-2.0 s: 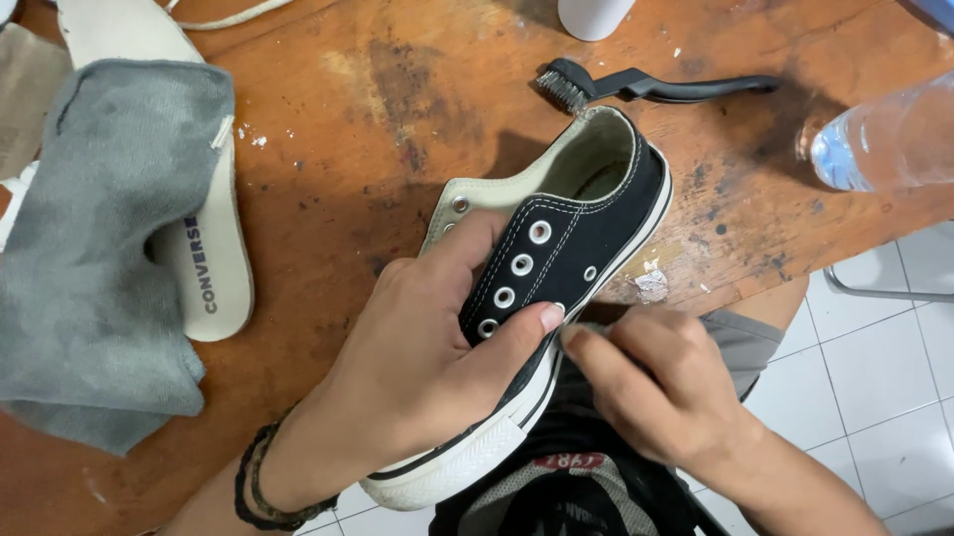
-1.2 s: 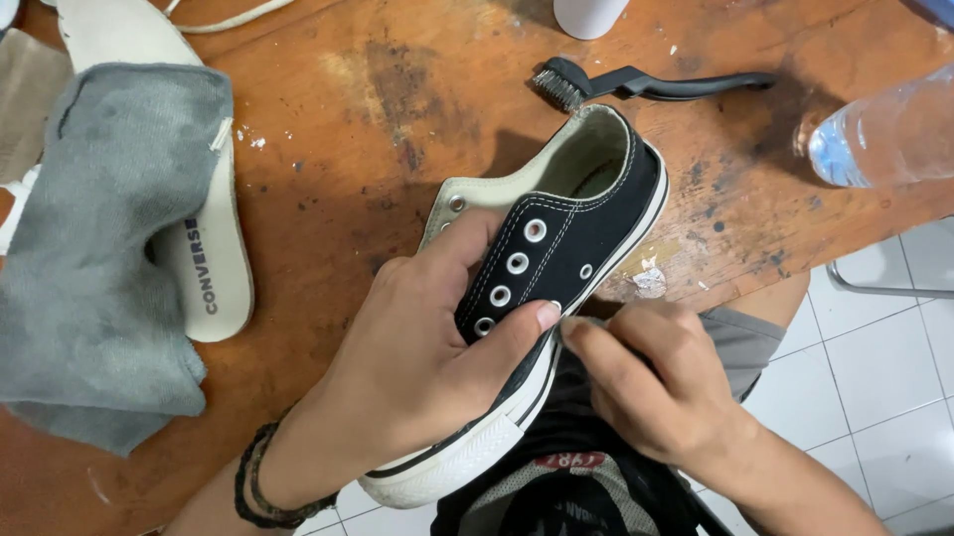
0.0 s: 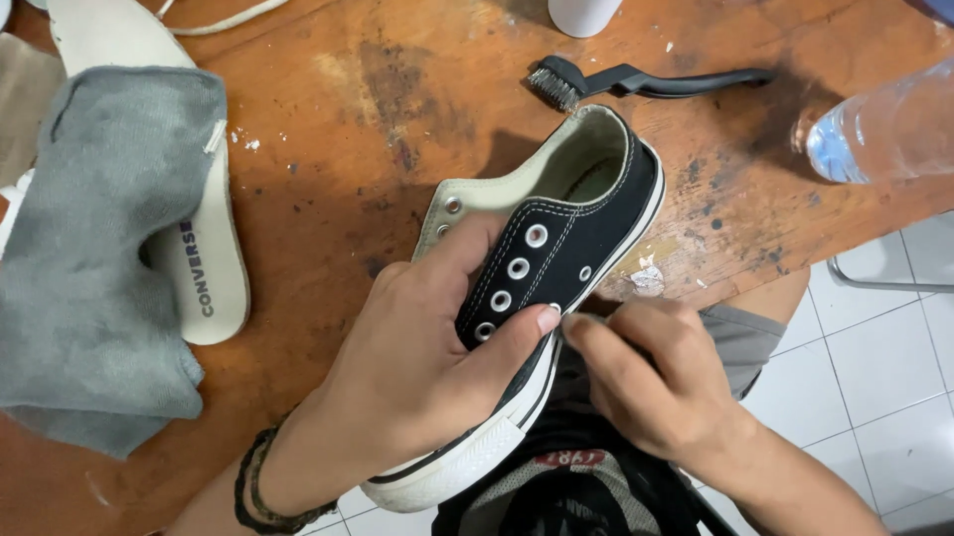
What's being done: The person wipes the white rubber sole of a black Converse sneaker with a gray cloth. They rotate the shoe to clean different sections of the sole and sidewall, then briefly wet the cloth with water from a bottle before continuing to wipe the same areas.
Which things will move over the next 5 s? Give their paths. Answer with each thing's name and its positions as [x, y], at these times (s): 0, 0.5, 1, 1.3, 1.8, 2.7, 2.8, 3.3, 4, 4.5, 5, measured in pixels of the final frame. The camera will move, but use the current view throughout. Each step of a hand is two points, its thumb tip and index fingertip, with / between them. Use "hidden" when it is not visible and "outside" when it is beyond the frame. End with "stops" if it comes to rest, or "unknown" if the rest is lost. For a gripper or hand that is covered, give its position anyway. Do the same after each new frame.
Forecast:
left hand: [551, 308]/[546, 238] [554, 307]/[548, 236] [554, 308]/[545, 236] [554, 310]/[549, 233] [552, 309]/[549, 237] [557, 316]/[548, 248] [556, 313]/[549, 242] [557, 315]/[547, 243] [551, 315]/[545, 248] [550, 315]/[544, 254] [548, 316]/[542, 261]
right hand: [591, 360]/[577, 331] [591, 364]/[577, 333] [590, 363]/[576, 336] [588, 374]/[574, 347] [596, 384]/[574, 349] [594, 399]/[569, 359] [601, 377]/[578, 335] [588, 374]/[579, 339] [581, 379]/[573, 346] stops

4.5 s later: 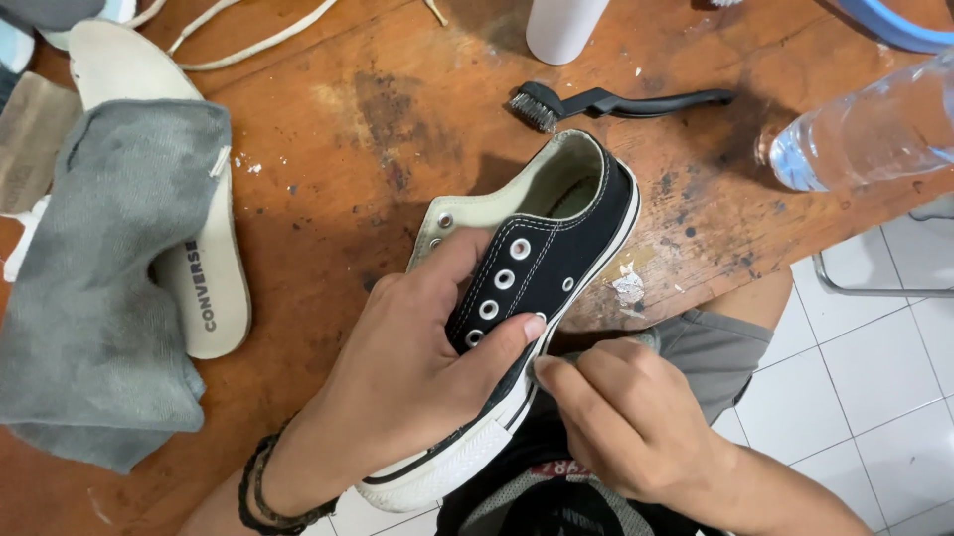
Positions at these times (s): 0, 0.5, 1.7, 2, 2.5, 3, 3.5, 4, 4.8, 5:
black Converse sneaker: [520, 302] [521, 302] [498, 282] [502, 287] [493, 280] [478, 265] [481, 265] [488, 273] stops
small gray wiping cloth: [566, 359] [566, 358] [645, 357] [636, 362] [630, 374] [617, 380] [624, 373] [631, 356] [572, 353] [585, 358]
left hand: [532, 316]/[527, 261] [531, 317]/[525, 267] [514, 313]/[517, 252] [511, 315]/[500, 269] [508, 308]/[512, 250] [490, 295]/[501, 219] [495, 296]/[507, 219] [504, 302]/[510, 229] [502, 292]/[491, 263] [500, 289]/[491, 268]
right hand: [566, 379]/[558, 348] [567, 380]/[558, 349] [656, 350]/[640, 334] [646, 360]/[627, 340] [654, 359]/[613, 352] [615, 391]/[594, 369] [623, 375]/[607, 365] [633, 357]/[614, 343] [565, 351]/[561, 331] [590, 359]/[576, 337]

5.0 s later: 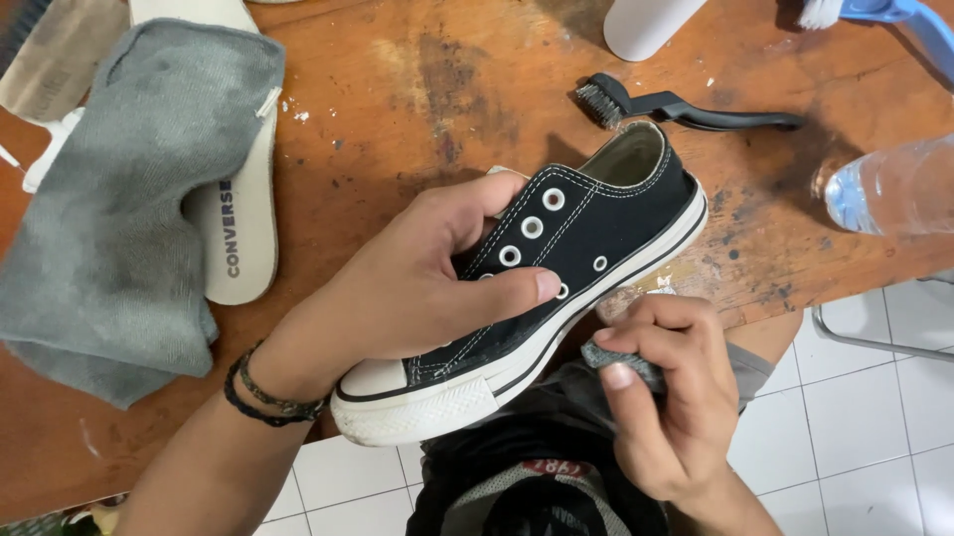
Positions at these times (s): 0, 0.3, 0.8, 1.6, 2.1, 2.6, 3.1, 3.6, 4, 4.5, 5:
black Converse sneaker: [546, 259] [513, 276] [505, 258] [516, 274] stops
small gray wiping cloth: [620, 362] [671, 369] [666, 370] [663, 361] stops
left hand: [557, 279]/[547, 257] [537, 238]/[551, 213] [521, 217]/[538, 176] [536, 238]/[552, 184] [537, 238]/[554, 176] [538, 236]/[549, 176] stops
right hand: [627, 364]/[612, 340] [695, 332]/[682, 318] [689, 326]/[671, 311] [675, 323]/[660, 318] stops

